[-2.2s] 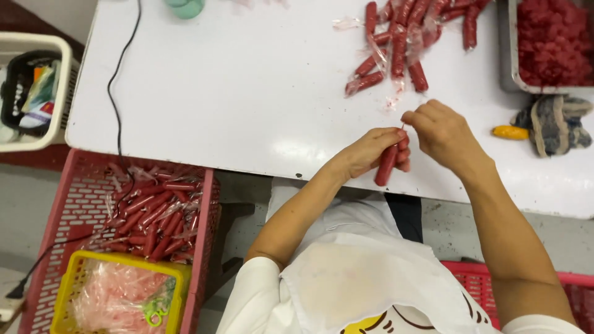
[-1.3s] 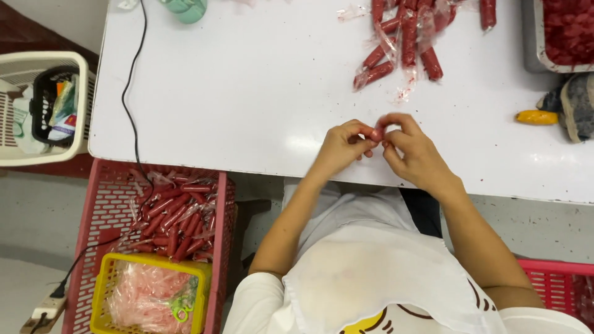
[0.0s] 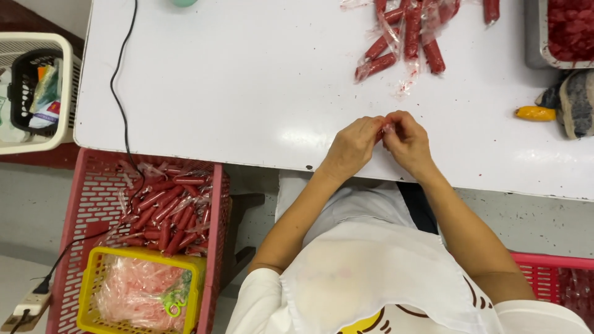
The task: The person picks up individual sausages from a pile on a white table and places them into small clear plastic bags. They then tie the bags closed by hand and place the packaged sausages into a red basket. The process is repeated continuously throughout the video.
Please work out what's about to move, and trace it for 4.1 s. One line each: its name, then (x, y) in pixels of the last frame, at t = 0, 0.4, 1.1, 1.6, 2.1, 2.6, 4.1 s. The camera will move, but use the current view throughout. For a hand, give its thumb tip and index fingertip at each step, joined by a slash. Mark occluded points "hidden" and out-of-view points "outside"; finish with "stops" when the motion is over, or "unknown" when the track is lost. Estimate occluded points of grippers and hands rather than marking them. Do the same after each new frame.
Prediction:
red sausage in clear plastic: (381, 130) (378, 140) (367, 102) (353, 90) hidden hidden hidden
red sausage in clear plastic: (380, 7) (380, 7) (380, 7) (380, 7) (348, 65) (411, 166) (368, 144)
left hand: (378, 127)/(382, 128) (389, 138)/(387, 134) (382, 102)/(380, 97) (354, 89)/(356, 91) (249, 130)/(248, 121) (428, 130)/(432, 149) (365, 133)/(363, 130)
right hand: (383, 127)/(382, 124) (386, 122)/(384, 127) (403, 86)/(396, 83) (391, 32)/(390, 42) (368, 81)/(365, 77) (426, 94)/(428, 106) (377, 128)/(371, 121)

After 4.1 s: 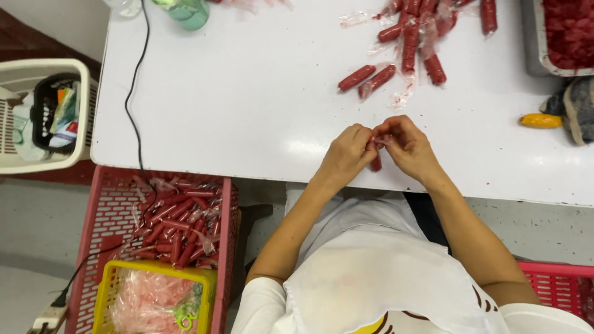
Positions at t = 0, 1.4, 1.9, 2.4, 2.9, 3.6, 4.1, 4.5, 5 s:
red sausage in clear plastic: (408, 50) (408, 50) (383, 114) (415, 174) (379, 127) (382, 147) (378, 152) (383, 143) (391, 145)
left hand: (372, 144)/(370, 142) (376, 157)/(378, 162) (323, 154)/(318, 134) (427, 138)/(433, 156) (361, 146)/(360, 137) (386, 137)/(382, 133) (379, 142)/(378, 141) (379, 140)/(385, 142) (394, 144)/(394, 140)
right hand: (384, 139)/(378, 133) (409, 109)/(409, 114) (383, 121)/(384, 116) (409, 108)/(414, 118) (367, 141)/(371, 149) (401, 136)/(387, 133) (387, 144)/(383, 139) (387, 138)/(385, 136) (404, 123)/(406, 126)

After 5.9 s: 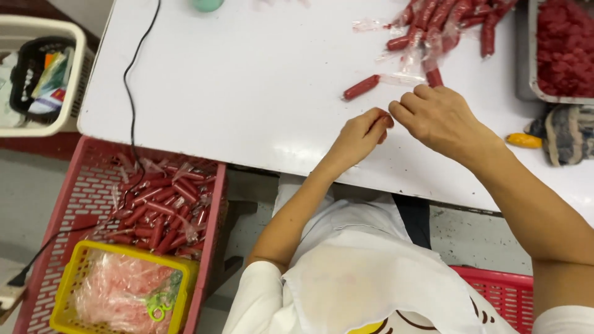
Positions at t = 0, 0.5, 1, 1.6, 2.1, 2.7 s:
red sausage in clear plastic: (383, 122) (339, 125) (365, 137) (370, 157) (365, 149) (372, 156)
left hand: (387, 123)/(389, 121) (359, 149)/(362, 144) (370, 140)/(370, 135) (372, 149)/(369, 146) (361, 142)/(361, 143) (385, 150)/(383, 146)
right hand: (405, 107)/(402, 111) (383, 120)/(374, 122) (376, 149)/(380, 151) (381, 148)/(374, 137) (369, 144)/(364, 139) (382, 136)/(380, 138)

